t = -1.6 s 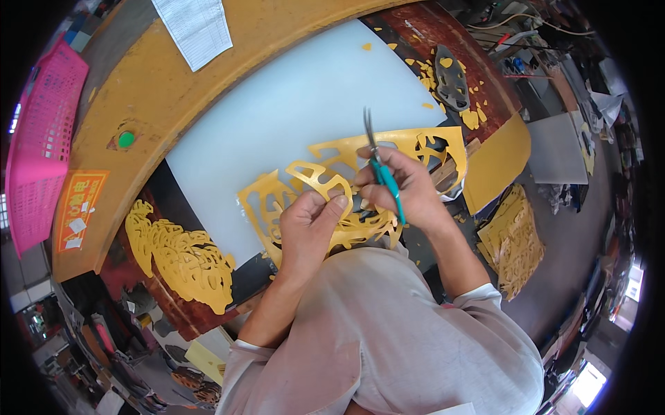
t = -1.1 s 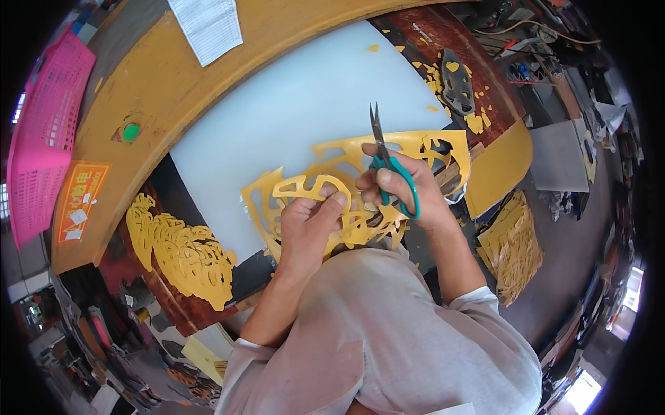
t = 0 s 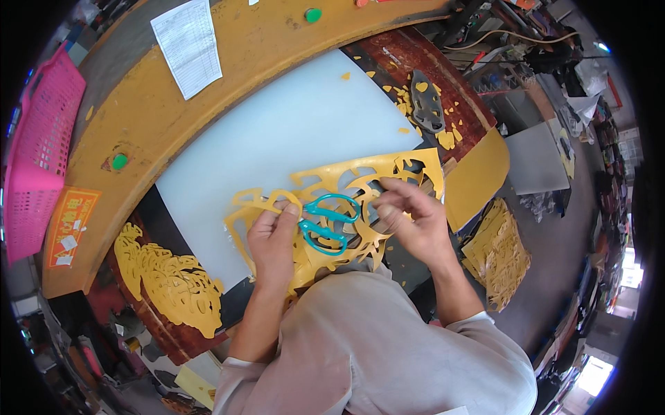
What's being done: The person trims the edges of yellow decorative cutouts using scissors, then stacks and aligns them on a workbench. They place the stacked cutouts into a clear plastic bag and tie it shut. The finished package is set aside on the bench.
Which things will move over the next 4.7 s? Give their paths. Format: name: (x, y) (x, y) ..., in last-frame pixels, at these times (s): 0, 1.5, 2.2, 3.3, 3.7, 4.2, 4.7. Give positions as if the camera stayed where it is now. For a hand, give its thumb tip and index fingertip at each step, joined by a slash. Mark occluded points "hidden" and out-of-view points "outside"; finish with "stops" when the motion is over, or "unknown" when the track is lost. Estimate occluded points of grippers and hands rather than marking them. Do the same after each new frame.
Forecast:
teal-handled scissors: (306, 216) (379, 210) (382, 220) (344, 246) stops
yellow decorative cutout: (272, 201) (337, 230) (334, 232) (317, 233) (316, 224) (316, 221) (314, 216)
left hand: (291, 207)/(296, 207) (327, 241)/(322, 226) (329, 220)/(332, 227) (305, 216)/(311, 226) (324, 226)/(329, 225) stops
right hand: (379, 211)/(379, 185) (354, 240)/(357, 210) (365, 247)/(367, 206) (332, 270)/(334, 227) (333, 267)/(337, 226) stops

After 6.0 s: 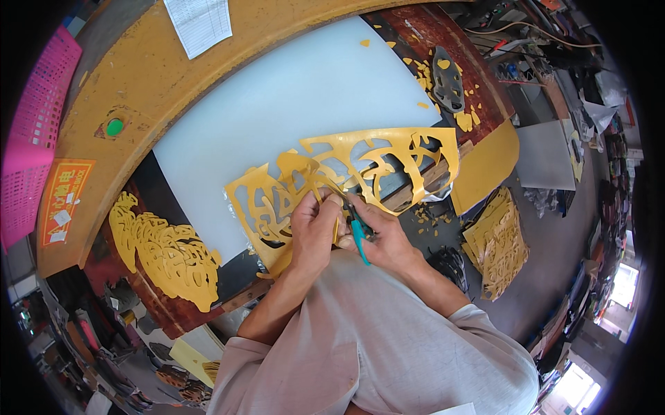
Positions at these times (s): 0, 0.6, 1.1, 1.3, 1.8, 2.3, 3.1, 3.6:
teal-handled scissors: (353, 220) (356, 220) (356, 219) (357, 219) (361, 220) (385, 191) (369, 196) (371, 202)
yellow decorative cutout: (324, 187) (324, 187) (324, 187) (326, 186) (328, 189) (334, 193) (336, 192) (344, 206)
left hand: (336, 197)/(336, 205) (336, 198)/(337, 207) (336, 200)/(338, 207) (338, 202)/(340, 208) (341, 205)/(343, 210) (346, 209)/(349, 211) (344, 202)/(350, 208) (337, 194)/(353, 200)
right hand: (341, 241)/(350, 194) (343, 239)/(350, 198) (341, 242)/(350, 198) (342, 243)/(352, 195) (349, 237)/(354, 196) (368, 211)/(370, 185) (355, 216)/(352, 191) (360, 224)/(353, 198)

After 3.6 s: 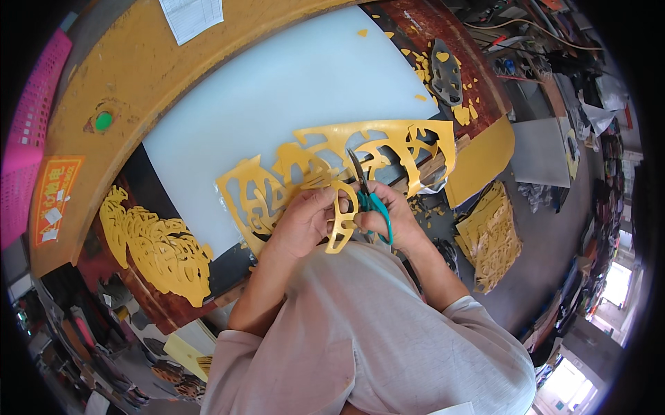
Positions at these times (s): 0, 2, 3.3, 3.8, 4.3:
teal-handled scissors: (367, 195) (361, 215) (366, 220) (367, 220) (374, 215)
right hand: (355, 218)/(347, 191) (351, 230)/(343, 199) (359, 233)/(348, 205) (356, 234)/(349, 206) (363, 232)/(357, 199)

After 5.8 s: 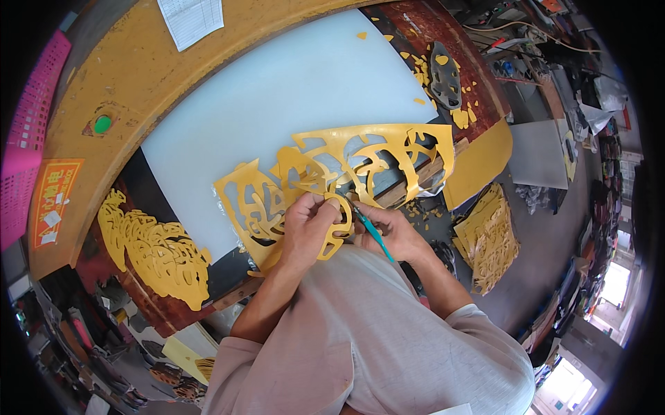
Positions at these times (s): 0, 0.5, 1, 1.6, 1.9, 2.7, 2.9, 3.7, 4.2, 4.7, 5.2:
teal-handled scissors: (366, 221) (375, 205) outside outside outside outside outside outside hidden hidden hidden
yellow decorative cutout: (334, 202) (325, 200) (306, 203) (297, 183) (301, 182) (142, 261) hidden hidden hidden hidden hidden
yellow perforated scrap sheet: (339, 165) (339, 165) (339, 165) (339, 165) (339, 165) (300, 210) (325, 189) (374, 219) (533, 279) (575, 291) (482, 237)
left hand: (334, 201)/(336, 204) (327, 201)/(328, 208) (307, 201)/(318, 196) (294, 201)/(308, 207) (320, 199)/(323, 204) (158, 285)/(154, 273) (200, 297)/(194, 294) (301, 267)/(305, 277) (587, 266)/(571, 265) (593, 243)/(590, 239) (467, 182)/(463, 182)
right hand: (356, 238)/(349, 204) (370, 223)/(371, 202) outside outside (294, 152)/(297, 142) (311, 196)/(305, 183) (362, 184)/(361, 169) (432, 203)/(432, 202) (559, 302)/(554, 301) (572, 345)/(569, 346) (496, 245)/(491, 245)

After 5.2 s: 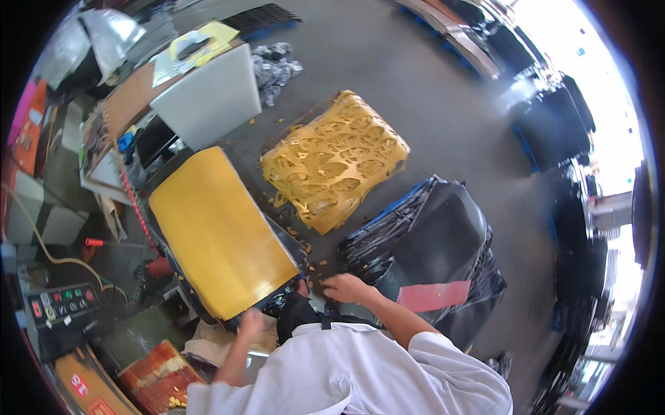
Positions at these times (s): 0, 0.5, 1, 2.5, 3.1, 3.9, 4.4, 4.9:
left hand: (259, 310)/(260, 314) (341, 378)/(345, 374) (405, 373)/(407, 368) outside outside outside outside outside
right hand: (328, 291)/(330, 286) (331, 287)/(333, 282) (343, 377)/(342, 372) outside outside outside outside outside

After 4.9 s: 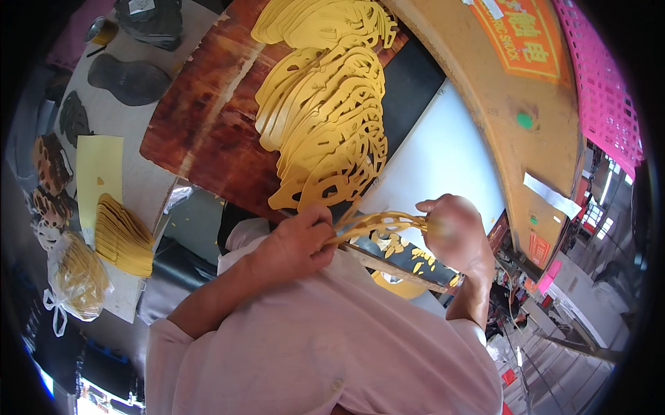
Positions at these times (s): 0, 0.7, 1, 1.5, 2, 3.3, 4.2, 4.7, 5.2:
stack of yellow cutouts: (324, 130) (324, 121) (325, 122) (330, 123) (355, 150) (310, 158) (288, 135) (310, 137) (322, 152)
left hand: (331, 254)/(330, 243) (323, 207)/(308, 189) (327, 214)/(316, 201) (303, 85)/(268, 69) (336, 183)/(328, 142) (323, 170)/(316, 115) (286, 142)/(268, 90) (311, 158)/(288, 107) (321, 131)/(314, 101)
right hand: (434, 239)/(425, 212) (382, 151)/(383, 132) (392, 161)/(384, 140) (343, 194)/(348, 177) (354, 184)/(348, 175) (331, 134)/(320, 119) (339, 171)/(344, 144) (362, 158)/(363, 146) (333, 132)/(322, 124)

